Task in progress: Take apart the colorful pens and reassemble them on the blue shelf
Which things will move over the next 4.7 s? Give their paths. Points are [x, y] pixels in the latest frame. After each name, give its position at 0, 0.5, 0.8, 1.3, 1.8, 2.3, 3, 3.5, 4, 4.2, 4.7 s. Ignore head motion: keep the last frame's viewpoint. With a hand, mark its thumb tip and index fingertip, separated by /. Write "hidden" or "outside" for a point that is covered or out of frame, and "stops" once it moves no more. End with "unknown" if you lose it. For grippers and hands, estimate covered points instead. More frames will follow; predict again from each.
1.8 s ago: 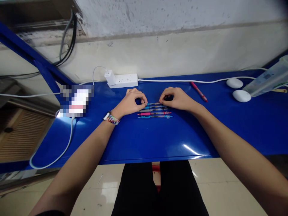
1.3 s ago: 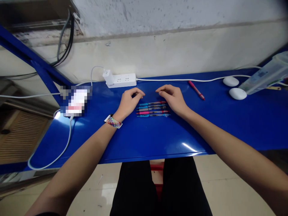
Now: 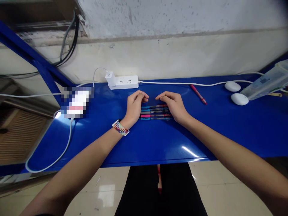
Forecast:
light blue pen: [156, 119] [156, 119] [153, 118] [152, 121] [151, 120] [152, 121] [154, 96] [152, 92] stops
left hand: [144, 92]/[148, 98] [141, 90]/[145, 97] [140, 90]/[145, 97] [141, 90]/[145, 97] [143, 87]/[145, 93] [150, 92]/[149, 98] [151, 98]/[153, 96] [149, 94]/[150, 91] [148, 93]/[149, 93] [146, 87]/[143, 101] [143, 86]/[143, 91]
right hand: [160, 97]/[156, 101] [154, 117]/[154, 121] [154, 118]/[153, 122] [152, 124]/[155, 123] [155, 116]/[157, 119] [154, 121]/[154, 122] [162, 91]/[162, 97] [165, 89]/[165, 90] [163, 91]/[164, 89] [163, 91]/[163, 89] [165, 88]/[166, 88]

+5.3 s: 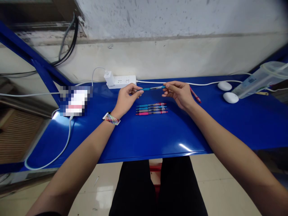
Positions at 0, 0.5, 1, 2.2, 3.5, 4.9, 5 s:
left hand: [144, 90]/[141, 93] [141, 90]/[140, 86] [135, 86]/[135, 84] [133, 82]/[134, 89] [142, 92]/[139, 79] [143, 89]/[143, 86] [143, 89]/[142, 86]
right hand: [164, 85]/[165, 86] [166, 85]/[167, 84] [170, 85]/[170, 82] [174, 83]/[174, 80] [162, 89]/[162, 87] [168, 83]/[164, 82] [169, 84]/[165, 82]

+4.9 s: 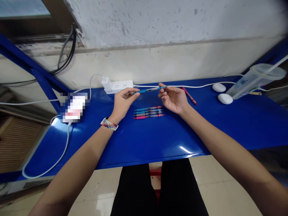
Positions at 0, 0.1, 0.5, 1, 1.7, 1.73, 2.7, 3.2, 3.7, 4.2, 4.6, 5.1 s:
light blue pen: [150, 89] [150, 90] [151, 91] [149, 90] [150, 91] [150, 91] [148, 91] [147, 98] [148, 107] stops
left hand: [139, 94]/[139, 91] [139, 94]/[139, 91] [140, 94]/[140, 91] [140, 94]/[140, 91] [141, 95]/[141, 92] [141, 94]/[141, 92] [141, 95]/[141, 93] [141, 100]/[142, 98] [144, 106]/[145, 107] [144, 102]/[145, 104] [141, 97]/[144, 100] [140, 98]/[144, 103]
right hand: [164, 88]/[160, 86] [164, 88]/[160, 86] [167, 86]/[160, 84] [166, 88]/[159, 86] [165, 88]/[160, 85] [165, 88]/[160, 85] [165, 87]/[159, 85] [156, 96]/[155, 96] [157, 103]/[156, 105] [157, 101]/[154, 102] [155, 100]/[151, 99] [154, 102]/[149, 103]

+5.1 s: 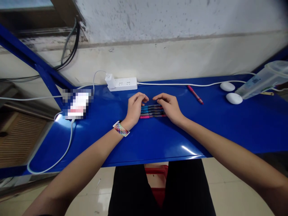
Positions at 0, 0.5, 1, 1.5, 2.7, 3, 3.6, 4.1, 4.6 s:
pink pen: [153, 116] [153, 116] [151, 118] [152, 122] [153, 93] [154, 94] [154, 93] [152, 92] [151, 90]
left hand: [144, 95]/[148, 101] [144, 96]/[148, 102] [140, 94]/[143, 99] [141, 95]/[143, 100] [145, 95]/[145, 95] [146, 96]/[145, 95] [145, 92]/[142, 99] [141, 87]/[141, 97] [136, 82]/[134, 101]
right hand: [158, 100]/[153, 101] [158, 105]/[152, 106] [151, 118]/[151, 121] [152, 124]/[154, 123] [165, 90]/[165, 91] [165, 90]/[166, 91] [164, 91]/[165, 91] [164, 89]/[165, 90] [166, 88]/[166, 87]

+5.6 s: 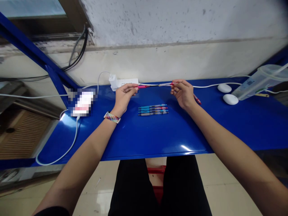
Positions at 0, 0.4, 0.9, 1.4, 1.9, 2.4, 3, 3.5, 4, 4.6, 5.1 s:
left hand: [138, 89]/[138, 86] [137, 86]/[137, 90] [136, 85]/[136, 90] [136, 84]/[136, 91] [140, 86]/[139, 96] [144, 91]/[143, 85] [145, 92]/[146, 92] [145, 92]/[146, 91] stops
right hand: [173, 84]/[174, 82] [173, 84]/[174, 82] [173, 84]/[175, 82] [174, 84]/[175, 82] [164, 90]/[164, 87] [164, 90]/[164, 88] [164, 91]/[165, 89] [164, 91]/[165, 90] [171, 84]/[162, 84] stops

